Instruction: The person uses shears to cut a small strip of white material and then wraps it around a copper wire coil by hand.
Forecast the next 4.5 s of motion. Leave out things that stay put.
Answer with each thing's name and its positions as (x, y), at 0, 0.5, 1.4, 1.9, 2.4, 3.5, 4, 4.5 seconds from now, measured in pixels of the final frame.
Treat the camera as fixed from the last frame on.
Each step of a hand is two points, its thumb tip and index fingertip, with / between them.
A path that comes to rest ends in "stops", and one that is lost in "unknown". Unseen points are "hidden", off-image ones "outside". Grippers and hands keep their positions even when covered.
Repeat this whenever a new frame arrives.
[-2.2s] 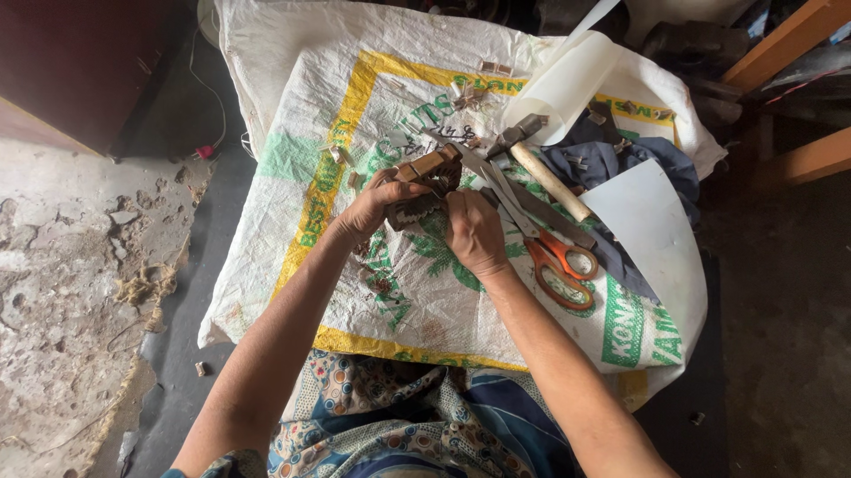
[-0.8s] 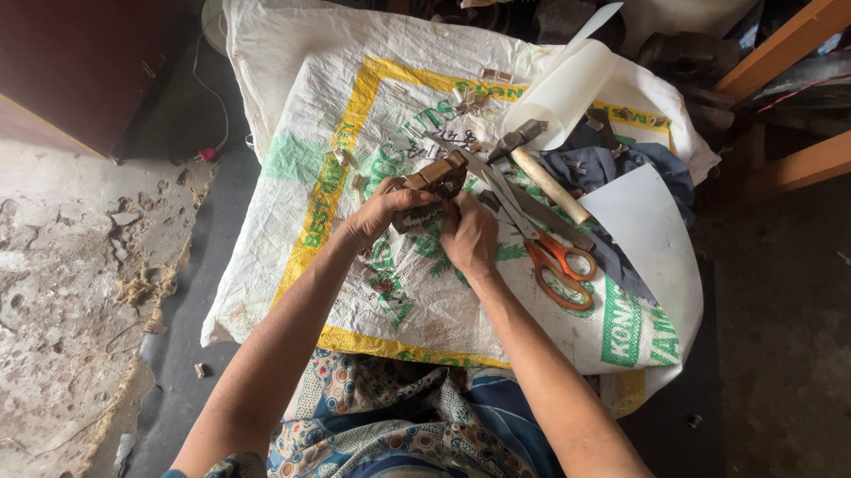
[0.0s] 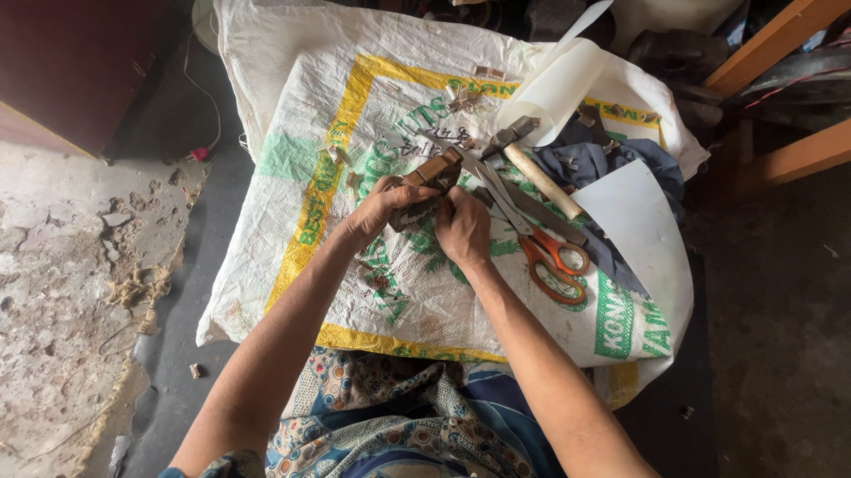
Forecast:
small white strip: hidden hidden hidden hidden (452, 207) (455, 209) (461, 238) hidden
left hand: (422, 192)/(433, 197) (423, 199)/(435, 201) (418, 196)/(423, 191) (418, 198)/(433, 200) (414, 185)/(401, 156) (412, 149)/(410, 143) (456, 226)/(461, 233) (460, 223)/(462, 217)
right hand: (441, 197)/(447, 212) (443, 202)/(450, 206) (437, 208)/(452, 206) (439, 208)/(452, 204) (454, 221)/(465, 217) (456, 220)/(467, 221) (453, 250)/(469, 238) (552, 273)/(560, 237)

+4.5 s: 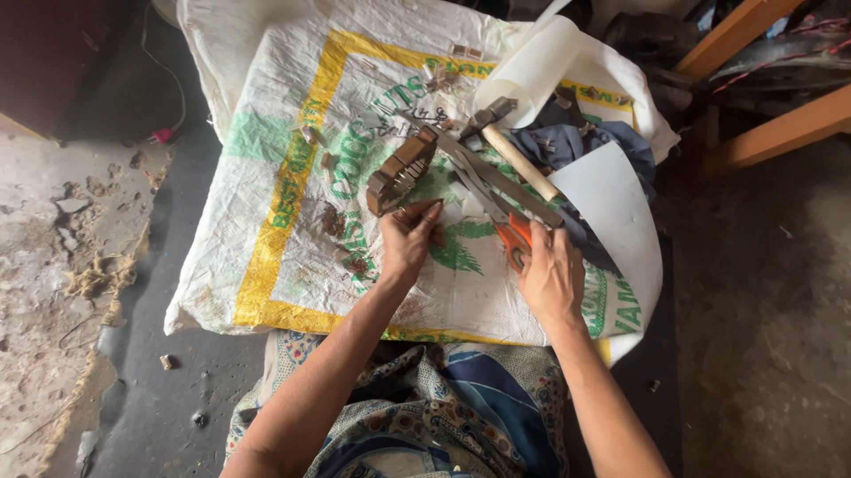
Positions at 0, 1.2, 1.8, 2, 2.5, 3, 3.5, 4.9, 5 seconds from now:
orange-handled shears: (507, 223) (505, 253) (511, 253) (511, 253) (511, 256) (512, 252) (523, 247) (502, 229) (502, 229)
small white strip: hidden (480, 204) (491, 202) (491, 200) (495, 200) (498, 203) (509, 207) (484, 225) (475, 224)
left hand: (437, 209)/(439, 203) (473, 200)/(479, 191) (484, 198)/(489, 190) (486, 197)/(490, 191) (489, 195)/(494, 190) (493, 198)/(499, 191) (506, 199)/(510, 197) (469, 227)/(463, 181) (469, 230)/(463, 176)
right hand: (528, 258)/(536, 222) (498, 290)/(513, 253) (500, 288)/(513, 252) (499, 289)/(510, 255) (501, 292)/(512, 253) (503, 288)/(515, 254) (513, 282)/(527, 246) (504, 228)/(507, 207) (485, 230)/(481, 215)

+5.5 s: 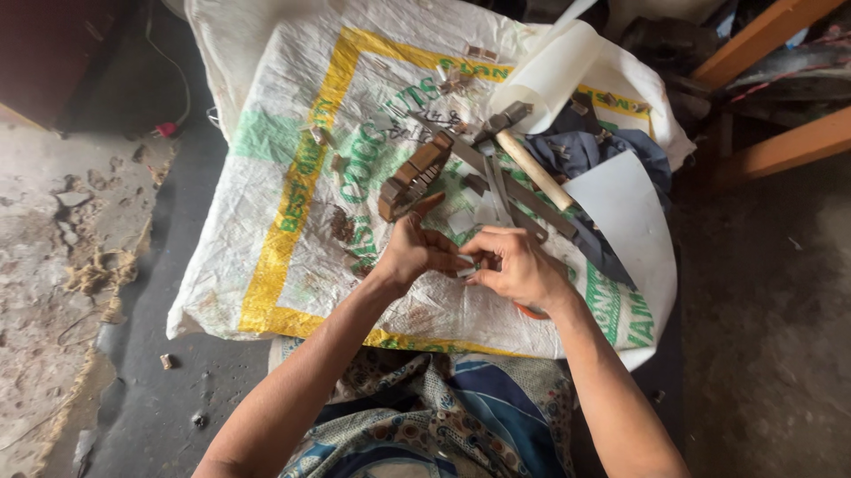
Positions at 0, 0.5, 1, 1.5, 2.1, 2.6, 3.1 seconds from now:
rusty motor stator with copper coil: (415, 177) (415, 177) (415, 177) (427, 170) stops
small white strip: (467, 264) (435, 251) (433, 241) (440, 191) hidden hidden hidden
left hand: (458, 259)/(439, 193) (433, 253)/(430, 246) (430, 232)/(431, 231) (447, 167)/(444, 129) (464, 134)/(470, 127) stops
right hand: (468, 281)/(463, 253) (435, 260)/(438, 252) (442, 246)/(436, 236) (444, 190)/(449, 189) (445, 181)/(446, 183) (451, 178)/(451, 180) (445, 181)/(446, 186)

